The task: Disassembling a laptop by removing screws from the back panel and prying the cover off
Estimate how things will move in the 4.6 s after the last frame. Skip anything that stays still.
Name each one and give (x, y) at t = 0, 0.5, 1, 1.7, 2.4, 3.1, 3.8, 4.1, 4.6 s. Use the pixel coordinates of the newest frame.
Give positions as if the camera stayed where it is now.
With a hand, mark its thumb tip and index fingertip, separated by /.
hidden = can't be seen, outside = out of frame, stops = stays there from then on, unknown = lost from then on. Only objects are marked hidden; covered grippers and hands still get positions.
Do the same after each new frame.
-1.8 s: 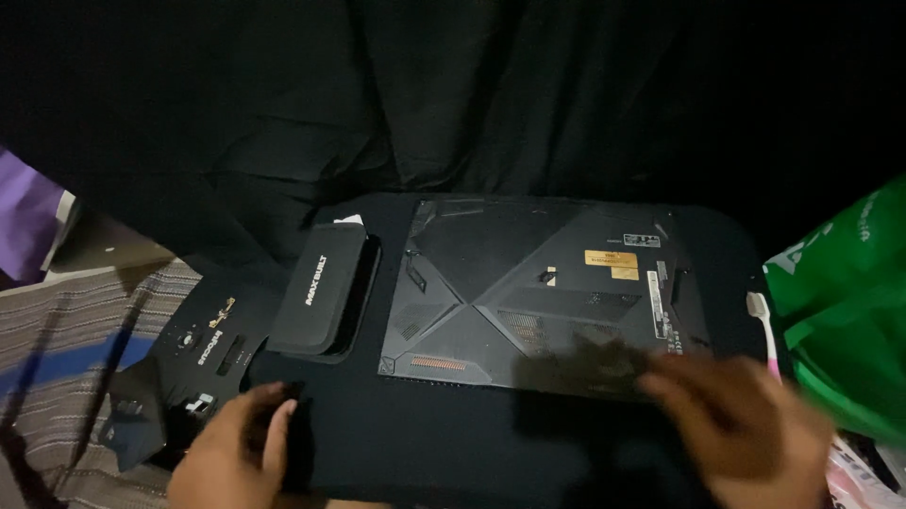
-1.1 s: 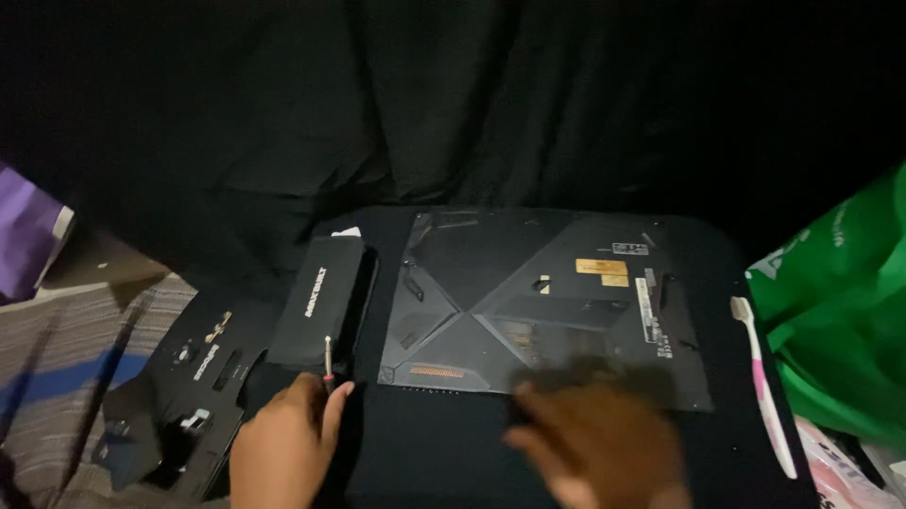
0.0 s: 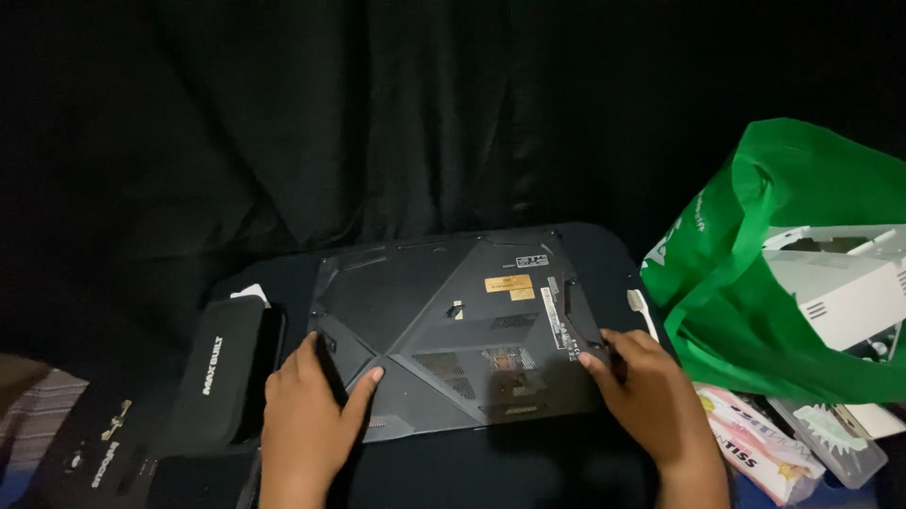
black laptop: (450, 331) (440, 330) (442, 334) (446, 331) (435, 335) (446, 339) (474, 341) (465, 334) (448, 336)
left hand: (375, 373)/(310, 339) (375, 387)/(311, 340) (420, 443)/(327, 337) (408, 451)/(330, 339) (422, 449)/(336, 343) (373, 367)/(306, 333) (356, 232)/(328, 262) (346, 227)/(319, 261) (211, 214)/(256, 224)
right hand: (588, 360)/(602, 332) (584, 357)/(604, 333) (592, 357)/(614, 327) (565, 429)/(607, 316) (559, 431)/(595, 323) (581, 409)/(595, 331) (571, 431)/(588, 326) (575, 437)/(595, 327) (590, 395)/(626, 317)

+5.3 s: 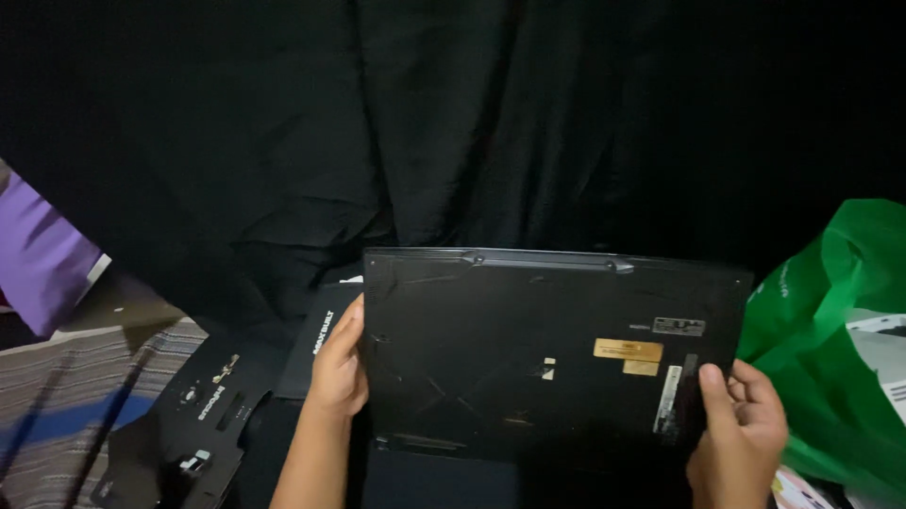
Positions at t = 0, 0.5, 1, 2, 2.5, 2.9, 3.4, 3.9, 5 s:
black laptop: (545, 365) (554, 363) (543, 372) (544, 384) (545, 371) (536, 349) (538, 352) (530, 354) (545, 360)
left hand: (359, 311)/(380, 288) (394, 275)/(418, 258) (380, 290)/(402, 272) (390, 292)/(419, 282) (345, 298)/(374, 284) (332, 312)/(353, 278) (347, 311)/(368, 282) (455, 300)/(429, 257) (499, 317)/(474, 261)
right hand: (714, 374)/(733, 361) (744, 372)/(741, 370) (736, 371)/(739, 363) (705, 381)/(720, 357) (736, 382)/(782, 347) (713, 385)/(775, 356) (705, 383)/(769, 351) (704, 387)/(757, 354) outside

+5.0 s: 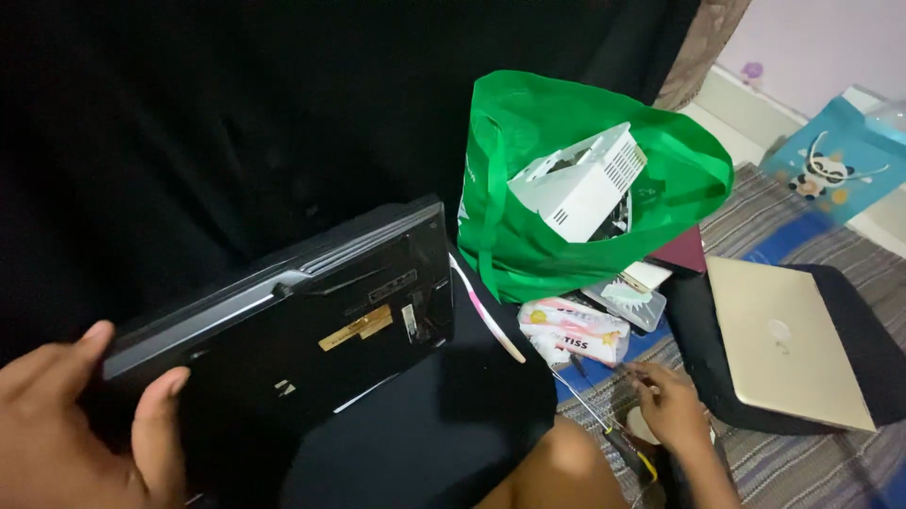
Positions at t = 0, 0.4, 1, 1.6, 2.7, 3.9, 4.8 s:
black laptop: (276, 370) (274, 374) (272, 370) (326, 394) (319, 398) stops
left hand: (177, 370)/(97, 325) (188, 378)/(100, 337) (97, 492)/(17, 489) (177, 446)/(140, 485) outside outside outside
right hand: (643, 384)/(630, 367) (599, 378)/(601, 368) (439, 291)/(447, 264) (417, 302)/(459, 312) (394, 337)/(430, 317) outside/(68, 493) (48, 476)/(81, 443)

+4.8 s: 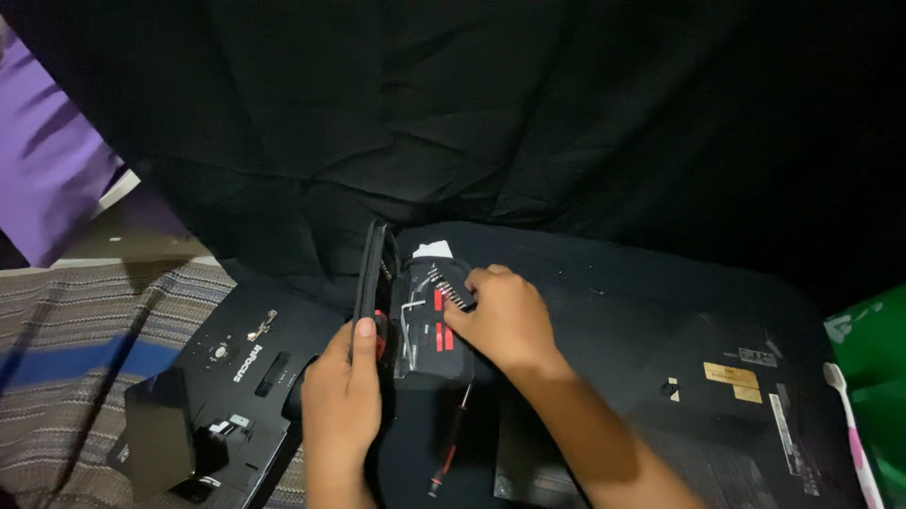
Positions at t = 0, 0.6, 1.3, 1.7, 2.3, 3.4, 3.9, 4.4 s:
red and black screwdriver: (450, 445) (450, 445) (449, 453) (464, 398) (488, 327) stops
black Maxbuilt tool case: (403, 314) (398, 313) (409, 314) (413, 314) (433, 311) stops
left hand: (360, 325)/(379, 343) (355, 327)/(375, 358) (364, 325)/(384, 342) (378, 330)/(380, 308) (473, 372)/(444, 302) unknown
right hand: (449, 306)/(469, 298) (420, 308)/(418, 305) (455, 441)/(442, 433) (472, 378)/(468, 386) (569, 325)/(526, 306) (859, 429)/(865, 428) (853, 480)/(871, 474) outside/(876, 456)

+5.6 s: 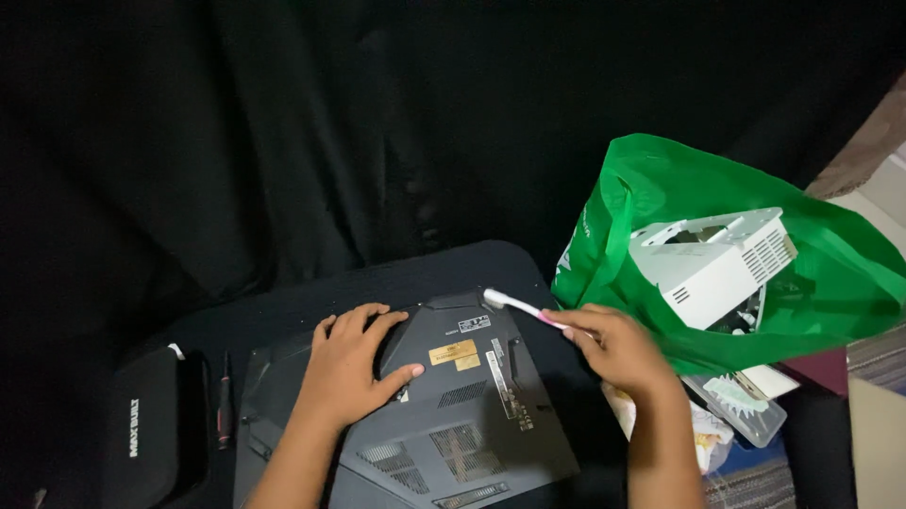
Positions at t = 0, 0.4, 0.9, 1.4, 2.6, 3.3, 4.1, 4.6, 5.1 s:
pink and white toothbrush: (545, 317) (557, 321) (551, 326) (544, 327) (523, 323) (541, 329) (377, 417) outside outside
left hand: (421, 367)/(403, 315) (419, 365)/(404, 315) (419, 365)/(403, 315) (419, 364)/(404, 315) (384, 346)/(405, 312) (376, 327)/(352, 315) (365, 437)/(363, 430) outside outside
right hand: (571, 330)/(547, 311) (588, 336)/(556, 319) (577, 338)/(549, 320) (571, 344)/(543, 325) (542, 355)/(525, 326) (544, 345)/(550, 324) (389, 414)/(380, 403) (480, 465)/(470, 425) (520, 474)/(515, 434)

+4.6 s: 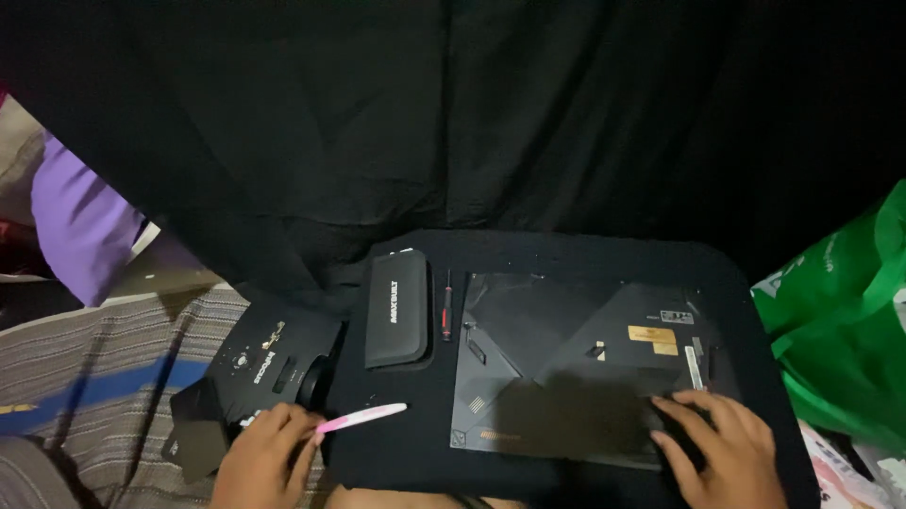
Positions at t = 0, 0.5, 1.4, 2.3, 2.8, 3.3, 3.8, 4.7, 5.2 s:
black laptop: (587, 365) (587, 365) (574, 366) (572, 359) (571, 361) (576, 356) (608, 370) (629, 349) (641, 354)
pink and white toothbrush: (340, 421) (372, 384) hidden hidden hidden (406, 376) hidden hidden hidden
left hand: (322, 434)/(324, 424) (355, 396)/(359, 385) (520, 292)/(471, 272) (499, 269)/(457, 287) (488, 269)/(455, 281) (477, 260)/(451, 270) (466, 250)/(467, 245) (477, 276)/(477, 263) (786, 355)/(760, 312)
right hand: (660, 437)/(660, 400) (687, 459)/(691, 424) (674, 300)/(687, 289) (676, 298)/(687, 293) (675, 289)/(688, 290) (684, 282)/(714, 266) (790, 293)/(788, 272) (851, 338)/(895, 310) (861, 359)/outside

